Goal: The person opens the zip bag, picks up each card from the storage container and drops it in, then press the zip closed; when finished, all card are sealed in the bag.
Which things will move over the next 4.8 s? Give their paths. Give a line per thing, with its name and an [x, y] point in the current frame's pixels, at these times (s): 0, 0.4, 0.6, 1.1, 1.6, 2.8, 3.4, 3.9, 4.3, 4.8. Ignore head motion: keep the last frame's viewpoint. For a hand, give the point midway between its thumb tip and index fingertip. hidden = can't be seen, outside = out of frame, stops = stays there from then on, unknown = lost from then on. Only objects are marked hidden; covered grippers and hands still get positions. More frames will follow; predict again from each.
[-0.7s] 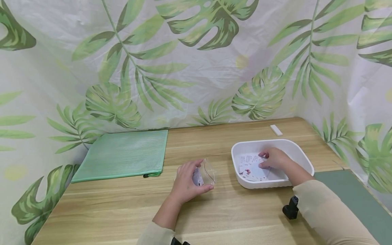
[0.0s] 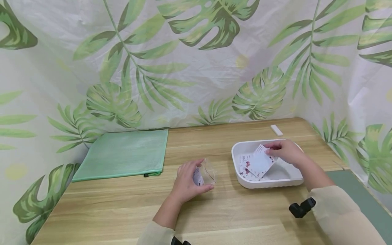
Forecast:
white floral card: [260, 161] [250, 153] [241, 154] [226, 167] [217, 170] [202, 177] stops
right hand: [256, 149] [254, 143] [248, 147] [232, 161] [220, 163] [215, 158] [250, 154] [249, 159] [250, 159] [254, 153]

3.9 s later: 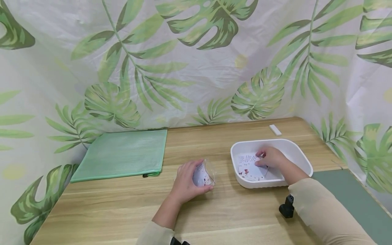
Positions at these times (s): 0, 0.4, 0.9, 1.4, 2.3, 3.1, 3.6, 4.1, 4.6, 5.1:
white floral card: [252, 167] [253, 166] [257, 163] [253, 154] [227, 166] [219, 171] [211, 174] [206, 175] stops
right hand: [248, 159] [249, 159] [253, 152] [256, 143] [232, 157] [221, 162] [213, 166] [204, 170] [226, 155] [251, 158]

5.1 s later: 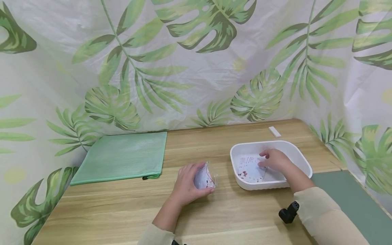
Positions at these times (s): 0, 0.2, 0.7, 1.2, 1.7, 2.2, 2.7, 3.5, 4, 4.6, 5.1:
white floral card: [251, 169] [252, 169] [251, 168] [256, 162] [247, 153] [227, 167] [222, 166] [209, 174] [203, 176] stops
right hand: [250, 160] [251, 163] [252, 163] [256, 154] [253, 148] [234, 161] [228, 161] [213, 171] [204, 176] [232, 154] [245, 158]

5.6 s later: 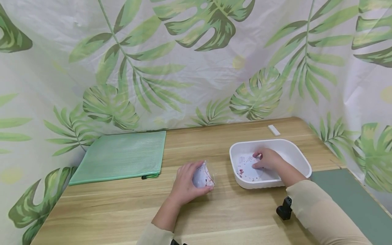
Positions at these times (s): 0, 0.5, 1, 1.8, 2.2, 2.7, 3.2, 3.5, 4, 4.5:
white floral card: [249, 168] [253, 166] [253, 152] [224, 165] [222, 167] [218, 169] [208, 173] [204, 175] [199, 178] [198, 179]
right hand: [245, 161] [248, 155] [254, 143] [231, 155] [228, 158] [222, 158] [209, 165] [204, 167] [201, 168] [231, 152]

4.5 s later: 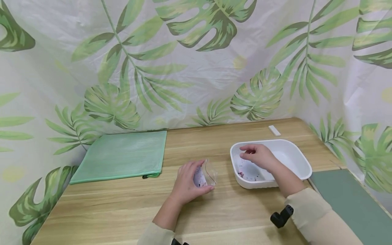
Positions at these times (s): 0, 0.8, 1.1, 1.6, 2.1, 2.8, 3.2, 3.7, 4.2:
white floral card: [249, 169] [248, 168] [248, 167] [250, 164] [253, 154] [231, 160] [227, 167] [222, 165] [214, 170]
right hand: [232, 152] [242, 161] [243, 160] [247, 153] [254, 146] [240, 155] [233, 160] [229, 156] [218, 162]

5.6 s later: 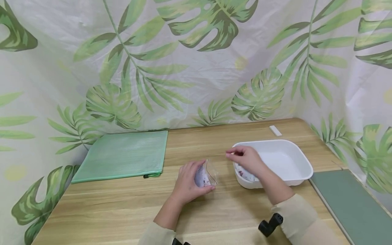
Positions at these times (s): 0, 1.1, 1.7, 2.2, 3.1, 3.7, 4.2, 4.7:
white floral card: [247, 173] [248, 168] [253, 166] [249, 154] [227, 166] [223, 167] [219, 168] [211, 172]
right hand: [219, 155] [241, 161] [247, 155] [252, 145] [233, 156] [228, 157] [222, 157] [213, 163]

